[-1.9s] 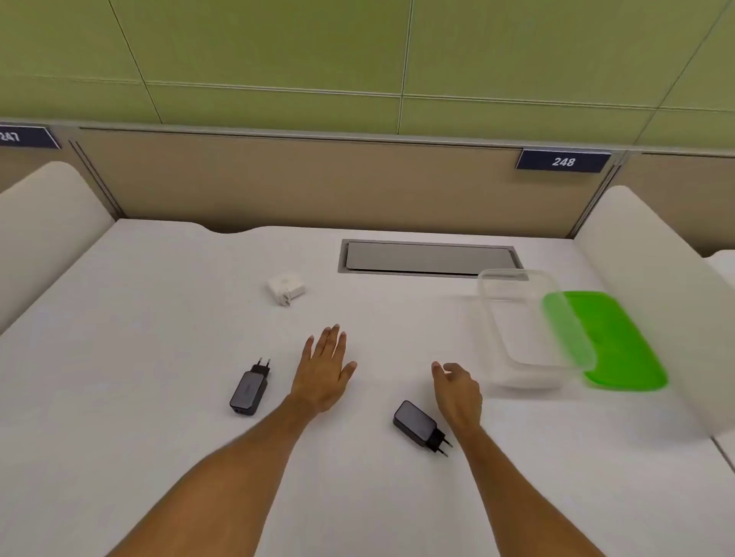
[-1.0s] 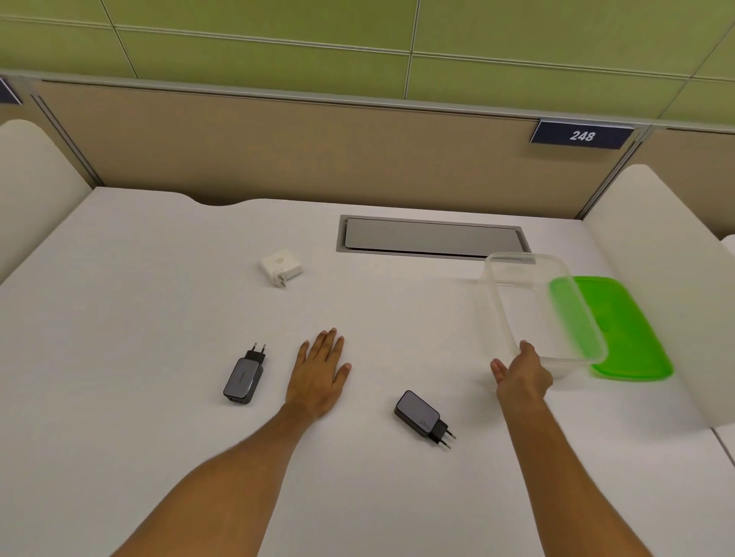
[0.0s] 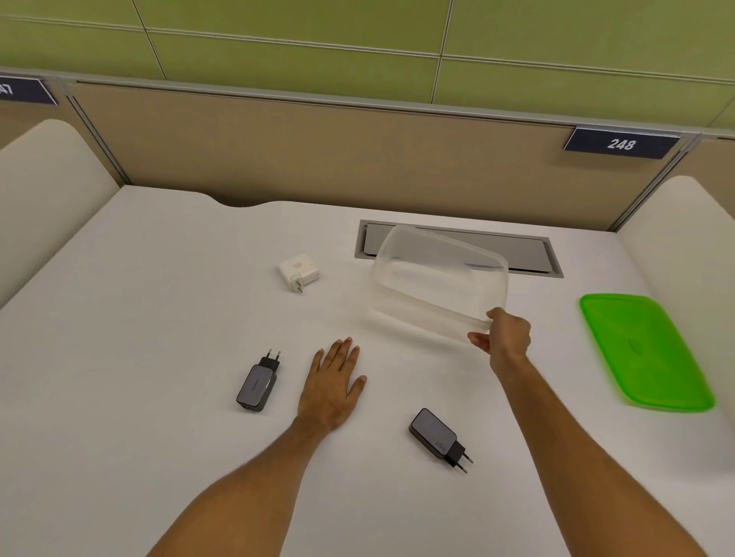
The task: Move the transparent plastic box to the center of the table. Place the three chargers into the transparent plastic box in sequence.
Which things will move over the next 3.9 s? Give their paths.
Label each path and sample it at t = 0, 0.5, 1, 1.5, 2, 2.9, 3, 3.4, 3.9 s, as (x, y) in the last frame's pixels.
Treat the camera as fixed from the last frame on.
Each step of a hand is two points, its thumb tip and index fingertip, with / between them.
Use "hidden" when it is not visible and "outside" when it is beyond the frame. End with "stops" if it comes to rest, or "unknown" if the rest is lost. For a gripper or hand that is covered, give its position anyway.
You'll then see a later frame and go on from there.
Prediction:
transparent plastic box: (439, 285) (425, 295) stops
dark gray charger: (438, 436) (438, 436) (438, 436) (438, 436) (434, 435) (432, 313) (434, 301) (446, 291) (441, 308)
right hand: (492, 317)/(492, 318) (483, 309)/(484, 312) (506, 315)/(486, 326) (417, 393)/(432, 391) (424, 447)/(430, 411) (422, 319)/(425, 296) (426, 302)/(431, 282) (436, 291)/(449, 278) (433, 314)/(446, 296)

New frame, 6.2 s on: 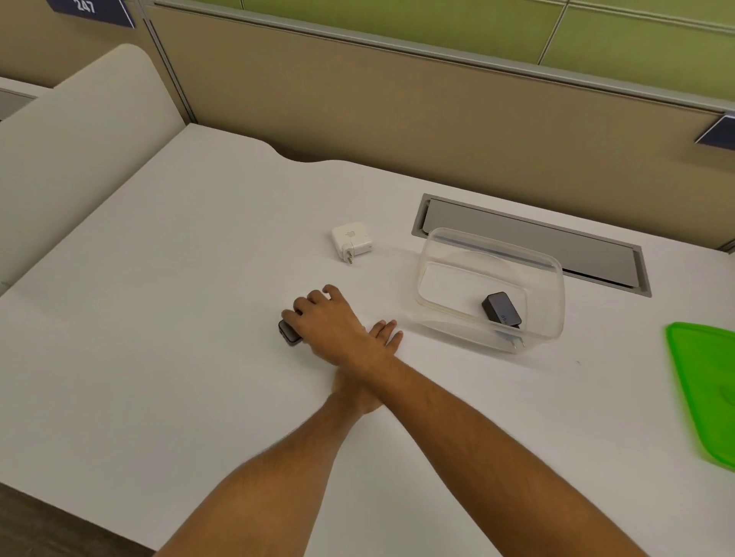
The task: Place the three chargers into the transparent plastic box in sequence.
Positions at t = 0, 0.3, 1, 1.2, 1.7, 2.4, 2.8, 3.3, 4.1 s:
dark gray charger: (296, 328) (336, 279) (452, 259) (452, 271) (442, 271) (448, 274) stops
white charger: (351, 240) (351, 240) (351, 240) (351, 240) (351, 240) (351, 240) (351, 240) (345, 238) (365, 228)
right hand: (311, 320)/(295, 308) (347, 283)/(335, 259) (459, 267)/(460, 249) (459, 276)/(459, 262) (449, 274)/(449, 264) (404, 223)/(416, 229) (345, 251)/(364, 227) (337, 251)/(360, 226) (355, 239)/(383, 214)

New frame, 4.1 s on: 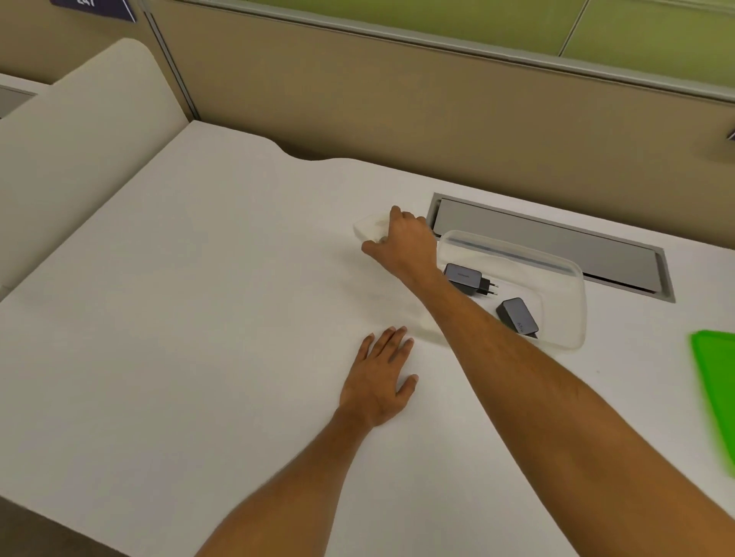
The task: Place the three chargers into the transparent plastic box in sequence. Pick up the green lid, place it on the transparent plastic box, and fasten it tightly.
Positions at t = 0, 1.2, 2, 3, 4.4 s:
white charger: (374, 231) hidden (472, 314) stops
green plastic lid: (720, 385) (720, 385) (720, 385) (720, 385) outside
right hand: (365, 243)/(393, 216) (468, 317)/(473, 294) (496, 298)/(498, 283) (723, 465)/outside outside

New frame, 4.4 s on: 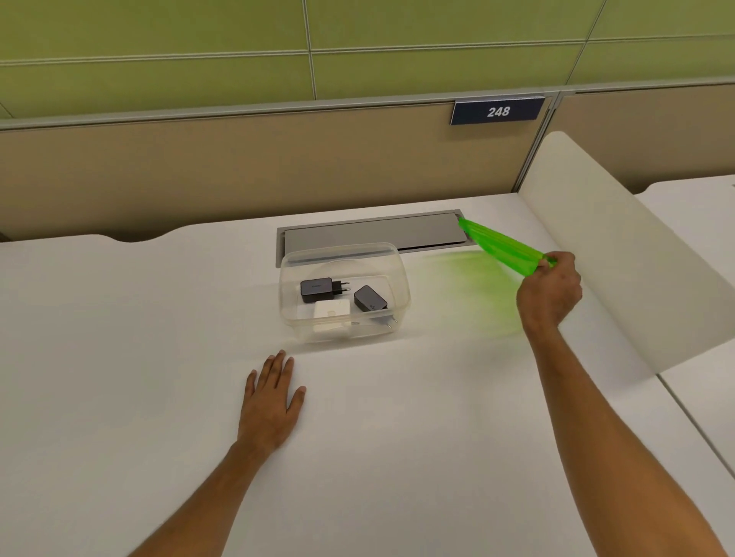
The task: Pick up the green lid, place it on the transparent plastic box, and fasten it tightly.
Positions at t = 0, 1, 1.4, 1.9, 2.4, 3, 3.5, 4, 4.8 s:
green plastic lid: (505, 248) (333, 238) (329, 254) (342, 268) (344, 279) (343, 279) stops
left hand: (298, 387)/(287, 357) (270, 283)/(261, 266) (271, 289)/(254, 272) (286, 296)/(266, 286) (291, 299)/(278, 291) (286, 308)/(284, 297) (288, 314)/(290, 302) (280, 305)/(288, 306) (274, 277)/(279, 289)
right hand: (552, 267)/(554, 260) (393, 175)/(388, 173) (390, 206)/(385, 195) (387, 232)/(390, 220) (367, 248)/(383, 237) (379, 253)/(399, 259) (378, 264)/(401, 261) stops

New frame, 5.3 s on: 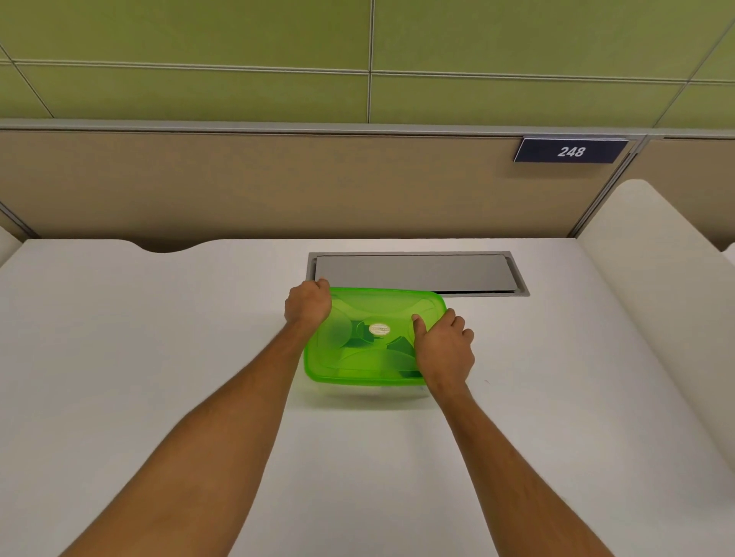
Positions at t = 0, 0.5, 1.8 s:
right hand: (419, 315)/(450, 315) (419, 315)/(450, 315) (430, 280)/(434, 307)

